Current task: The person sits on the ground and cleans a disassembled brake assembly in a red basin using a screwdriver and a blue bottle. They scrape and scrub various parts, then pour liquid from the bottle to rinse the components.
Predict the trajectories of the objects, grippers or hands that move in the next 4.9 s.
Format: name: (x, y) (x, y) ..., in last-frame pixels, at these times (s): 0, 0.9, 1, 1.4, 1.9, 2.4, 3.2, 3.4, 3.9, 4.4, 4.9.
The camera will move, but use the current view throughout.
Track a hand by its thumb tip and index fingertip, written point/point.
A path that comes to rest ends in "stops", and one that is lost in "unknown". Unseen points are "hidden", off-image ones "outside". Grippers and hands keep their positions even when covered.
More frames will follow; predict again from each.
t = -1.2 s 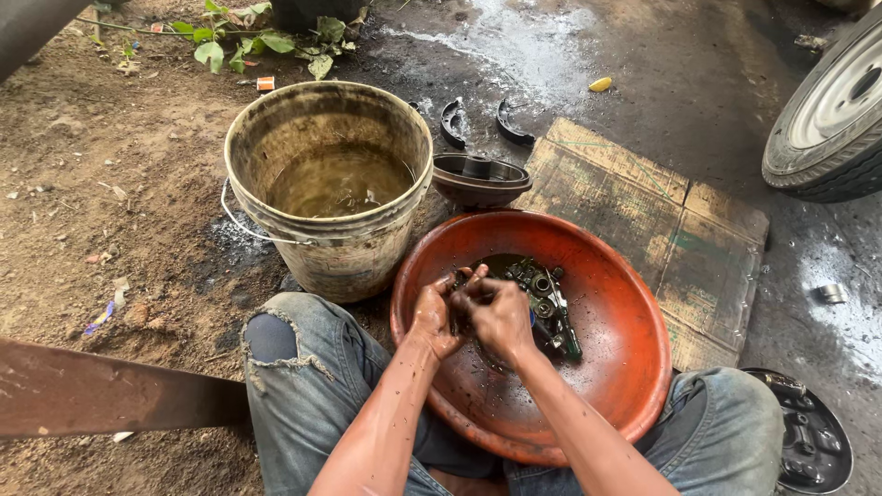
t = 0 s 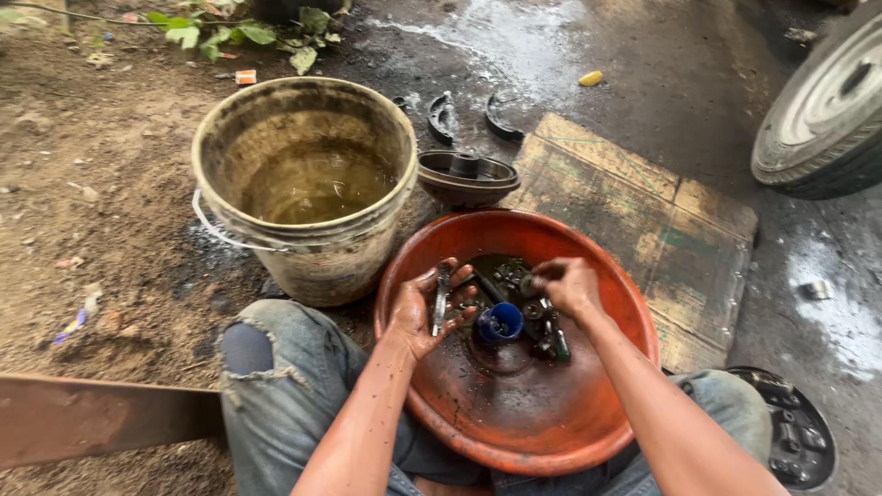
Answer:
small dark scrubbing pad: (531, 285) (515, 281) (500, 273) (454, 267) (455, 289) (451, 292) (454, 281) (453, 283) (440, 310) (473, 260) (475, 267)
left hand: (434, 269)/(451, 263) (435, 275)/(453, 269) (434, 275)/(454, 269) (445, 277)/(457, 276) (452, 314)/(462, 295) (452, 313)/(463, 297) (449, 319)/(461, 291) (427, 287)/(449, 282) (418, 268)/(450, 272) (442, 281)/(460, 273) (430, 270)/(455, 284)
right hand: (530, 284)/(530, 275) (511, 276)/(510, 267) (502, 269)/(497, 262) (445, 264)/(449, 256) (453, 287)/(450, 283) (460, 288)/(450, 282) (448, 279)/(453, 281) (446, 291)/(449, 290) (446, 303)/(443, 296) (472, 257)/(473, 248) (521, 301)/(510, 292)

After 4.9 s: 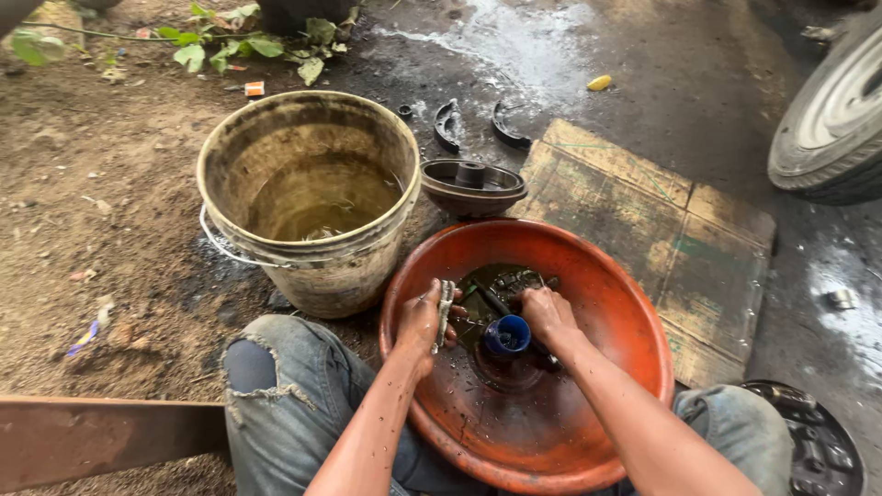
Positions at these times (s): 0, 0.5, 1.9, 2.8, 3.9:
small dark scrubbing pad: (480, 279) (482, 287) (450, 298) (472, 296) (466, 286)
left hand: (435, 281)/(460, 296) (443, 284)/(462, 291) (418, 274)/(449, 290) (429, 265)/(427, 276) (443, 275)/(459, 313)
right hand: (529, 311)/(517, 302) (495, 283)/(487, 276) (456, 307)/(441, 285) (469, 296)/(465, 288) (475, 280)/(470, 277)

